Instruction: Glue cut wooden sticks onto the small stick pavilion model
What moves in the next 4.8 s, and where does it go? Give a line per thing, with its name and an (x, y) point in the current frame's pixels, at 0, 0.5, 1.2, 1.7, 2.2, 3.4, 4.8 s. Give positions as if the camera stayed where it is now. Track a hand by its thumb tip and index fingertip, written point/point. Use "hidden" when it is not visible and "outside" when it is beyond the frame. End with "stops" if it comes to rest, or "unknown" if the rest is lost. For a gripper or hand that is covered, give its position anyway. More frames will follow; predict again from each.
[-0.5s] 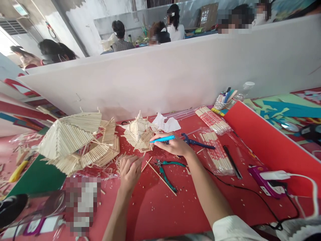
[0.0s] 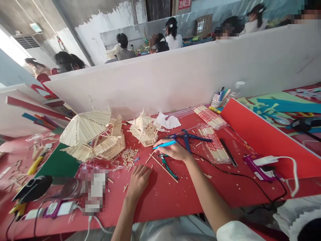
light blue pen: (165, 145) (166, 148) (159, 151) (158, 155) (157, 154) (155, 157) (154, 157)
left hand: (146, 172)/(152, 172) (136, 160)/(138, 160) (147, 156)/(148, 155) (149, 158)/(151, 157) (149, 157)/(149, 155) (149, 158)/(152, 158) (148, 156)/(149, 158)
right hand: (158, 149)/(153, 148) (157, 152)/(156, 151) (156, 152)/(157, 152) (155, 158)/(154, 157) (154, 156)/(154, 154) (152, 159)/(152, 158) (154, 157)/(152, 156)

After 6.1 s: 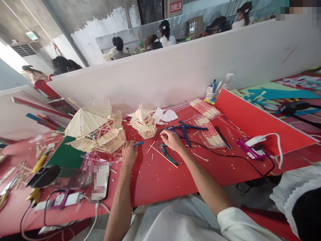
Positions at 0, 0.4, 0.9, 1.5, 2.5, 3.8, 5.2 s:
light blue pen: (137, 144) (131, 148) stops
dark blue long-handled cutter: (186, 129) (186, 129) (189, 130) (180, 123) (168, 136) (158, 138) (154, 142)
left hand: (136, 145)/(138, 143) (153, 160)/(154, 153) (152, 159)/(154, 155) (149, 150)/(151, 149) (154, 150)/(157, 150) (144, 144)/(146, 143) (146, 142)/(145, 142)
right hand: (162, 136)/(160, 136) (175, 129)/(174, 128) (183, 133)/(187, 124) (180, 128)/(182, 118) (171, 138)/(165, 128) (163, 140)/(160, 133) (161, 144)/(157, 141)

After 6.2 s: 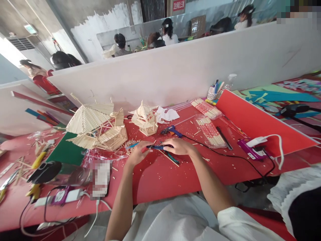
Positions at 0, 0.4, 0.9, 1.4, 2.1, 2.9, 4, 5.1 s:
dark blue long-handled cutter: (160, 147) (158, 149) (157, 149) (157, 149) (155, 148) (155, 145) (150, 143) (198, 125)
left hand: (152, 150)/(153, 145) (151, 151)/(153, 145) (151, 151)/(153, 147) (152, 151)/(154, 147) (149, 150)/(152, 146) (146, 144)/(148, 145) (139, 140)/(140, 141) (147, 143)/(148, 144)
right hand: (164, 148)/(160, 149) (163, 150)/(160, 150) (162, 150)/(160, 150) (162, 150)/(159, 150) (157, 149)/(162, 150) (154, 149)/(159, 141) (149, 145)/(156, 138) (177, 131)/(179, 130)

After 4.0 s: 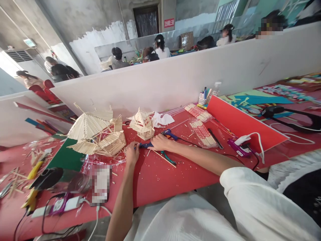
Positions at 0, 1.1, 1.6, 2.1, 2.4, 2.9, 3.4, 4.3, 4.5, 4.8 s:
dark blue long-handled cutter: (148, 145) (192, 129) (186, 131) stops
blue hot glue gun: (169, 133) (169, 133) (168, 130) (165, 121) stops
left hand: (138, 144)/(139, 145) (146, 147)/(147, 148) (146, 147)/(148, 148) (147, 148)/(150, 146) (145, 148)/(148, 146) (145, 147)/(147, 146) (145, 147)/(147, 146) (146, 147)/(148, 146) (145, 146)/(147, 145) (146, 141)/(148, 140)
right hand: (147, 148)/(154, 142) (174, 134)/(176, 133) (173, 135)/(174, 135) (165, 124)/(166, 124) (163, 121)/(165, 124) (163, 122)/(168, 124) stops

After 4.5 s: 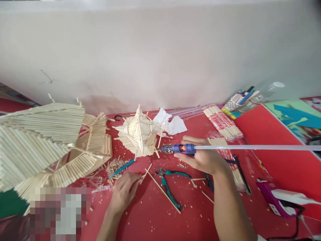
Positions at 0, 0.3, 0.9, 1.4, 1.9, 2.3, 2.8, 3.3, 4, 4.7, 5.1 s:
blue hot glue gun: (179, 149) (181, 150) (184, 149) (185, 149) (186, 148) (187, 147) (187, 147) (189, 148) (191, 150) (182, 148) (180, 150)
left hand: (138, 179)/(141, 179) (140, 180)/(144, 180) (152, 158)/(152, 162) (151, 158)/(153, 158) (146, 159)/(154, 155) (148, 158)/(154, 155) (146, 160)/(154, 155) (147, 158)/(154, 155) (131, 178)/(138, 175) (125, 167)/(130, 163) (127, 166)/(131, 162)
right hand: (174, 153)/(187, 155) (174, 153)/(187, 155) (174, 154)/(180, 153) (174, 153)/(179, 152) (174, 154)/(177, 151) (175, 153)/(178, 151) (175, 151)/(178, 149) (175, 152)/(178, 151) (183, 154)/(181, 152) (182, 152)/(183, 151) (181, 152)/(180, 146)

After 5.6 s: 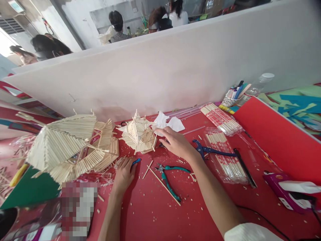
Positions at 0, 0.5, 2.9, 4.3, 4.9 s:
short wooden stick: (147, 169) (147, 169) (147, 169) (143, 162) (138, 154)
left hand: (135, 163)/(137, 161) (135, 164)/(137, 161) (131, 150)/(134, 145) (138, 168)/(139, 168) (130, 164)/(136, 159)
right hand: (161, 140)/(155, 132) (161, 139)/(154, 133) (153, 146)/(150, 145) (150, 165)/(145, 163) (143, 151)/(139, 153)

